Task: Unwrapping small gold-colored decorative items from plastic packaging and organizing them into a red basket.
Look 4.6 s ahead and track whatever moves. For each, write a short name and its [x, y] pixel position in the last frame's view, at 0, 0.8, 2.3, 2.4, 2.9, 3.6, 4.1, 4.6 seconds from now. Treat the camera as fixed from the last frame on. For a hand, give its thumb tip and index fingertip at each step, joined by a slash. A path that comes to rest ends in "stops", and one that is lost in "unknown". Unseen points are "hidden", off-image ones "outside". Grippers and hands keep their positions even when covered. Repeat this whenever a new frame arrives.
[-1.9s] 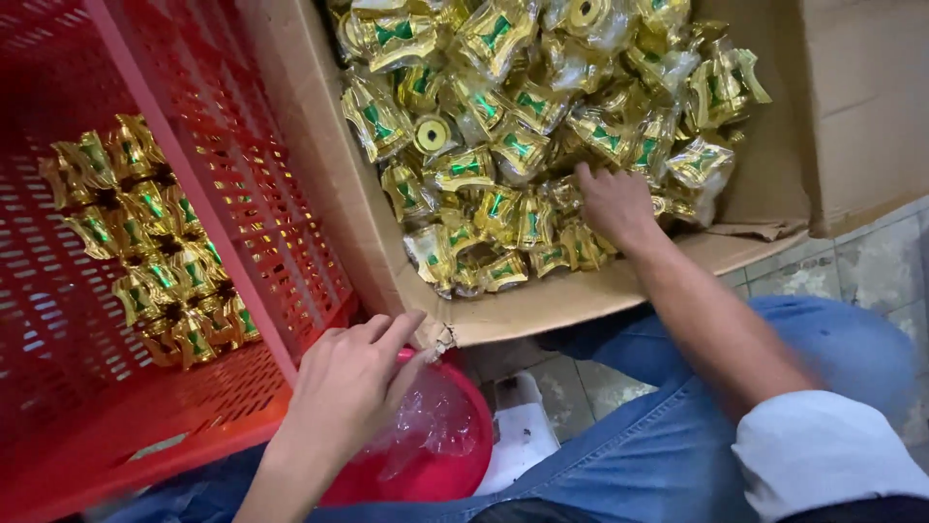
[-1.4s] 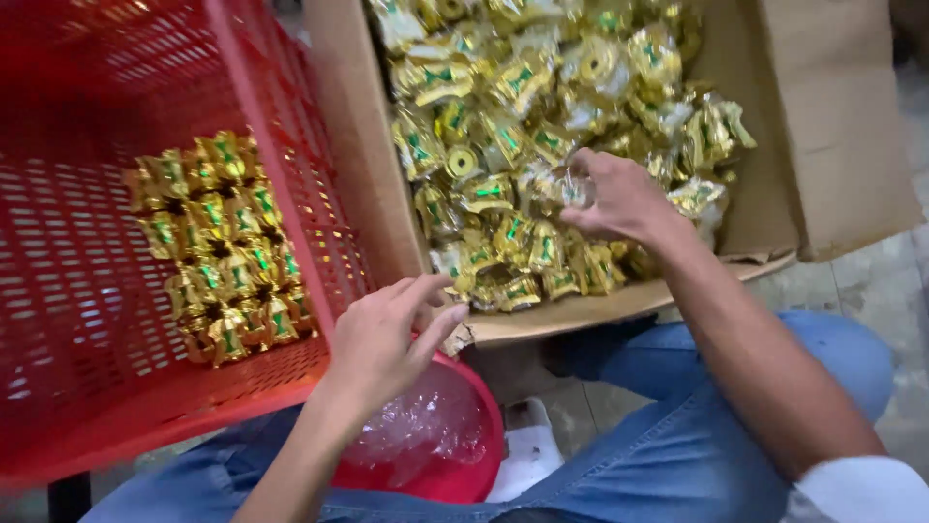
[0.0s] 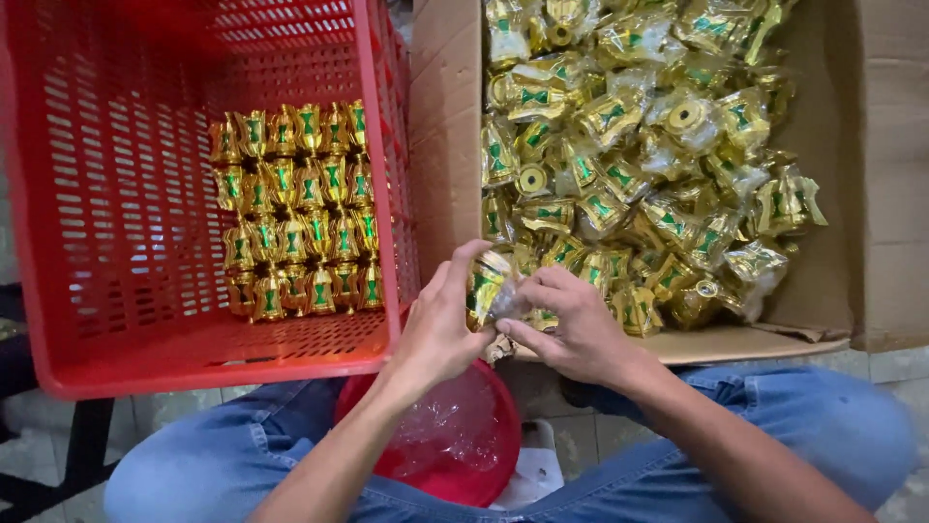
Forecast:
gold ornament with green emblem: [489, 288] [473, 302] [503, 328] [505, 333] [516, 318] [511, 323] [523, 326] [517, 339]
clear plastic wrapper: [501, 291] [529, 309] [574, 332] [578, 340] [593, 311] [607, 329] [585, 338] [589, 344]
left hand: [492, 332]/[492, 243] [450, 337]/[487, 257] [516, 364]/[499, 302] [517, 368]/[499, 304] [528, 353]/[513, 284] [530, 359]/[526, 278] [527, 359]/[529, 275] [518, 363]/[529, 285]
right hand: [505, 324]/[512, 312] [592, 355]/[574, 338] [560, 351]/[572, 354] [557, 356]/[573, 362] [596, 298]/[567, 267] [573, 347]/[558, 299] [563, 368]/[550, 318] [563, 354]/[553, 347]

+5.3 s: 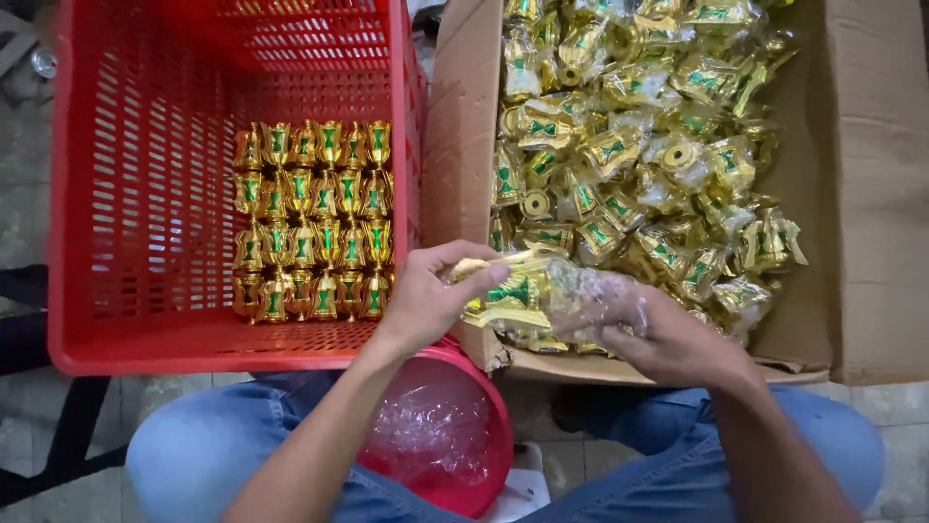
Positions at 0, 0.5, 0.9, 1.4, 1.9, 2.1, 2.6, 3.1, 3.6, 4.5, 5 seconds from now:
gold ornament with green emblem: [508, 292] [497, 296] [511, 324] [503, 312] [523, 289] [538, 273] [546, 267] [570, 256] [505, 278] stops
clear plastic wrapper: [585, 302] [577, 297] [586, 324] [580, 324] [592, 313] [609, 301] [615, 295] [638, 290] [586, 273] [574, 269] [581, 275]
left hand: [505, 281]/[503, 257] [479, 269]/[487, 279] [497, 292]/[503, 295] [485, 276]/[483, 289] [488, 268]/[491, 250] [483, 273]/[478, 250] [495, 284]/[491, 293] [514, 305]/[489, 225] [506, 263]/[500, 234] [502, 262]/[489, 239] [506, 263]/[494, 242]
right hand: [604, 333]/[572, 334] [591, 325]/[576, 317] [550, 359]/[549, 316] [537, 353]/[536, 308] [542, 343]/[559, 275] [558, 327]/[570, 266] [565, 326]/[578, 264] [598, 312]/[600, 283] [573, 329]/[542, 314] [594, 325]/[580, 283] [591, 320]/[547, 312]

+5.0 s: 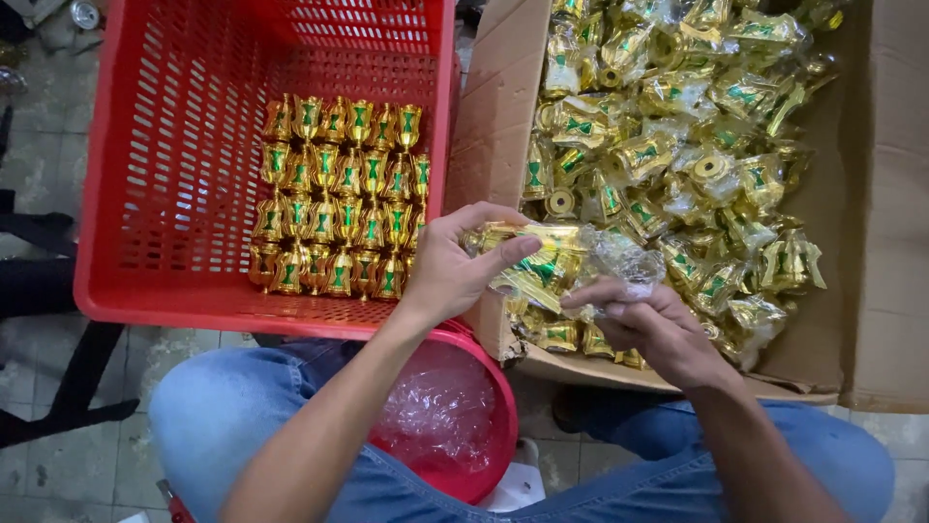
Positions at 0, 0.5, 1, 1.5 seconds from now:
clear plastic wrapper: [613, 267] [603, 268] [608, 288] [625, 293]
left hand: [541, 247]/[529, 226] [541, 245]/[532, 228] [538, 247]/[531, 229] [539, 280]/[539, 242]
right hand: [616, 314]/[572, 302] [619, 322]/[570, 299] [647, 331]/[591, 310] [675, 329]/[605, 293]

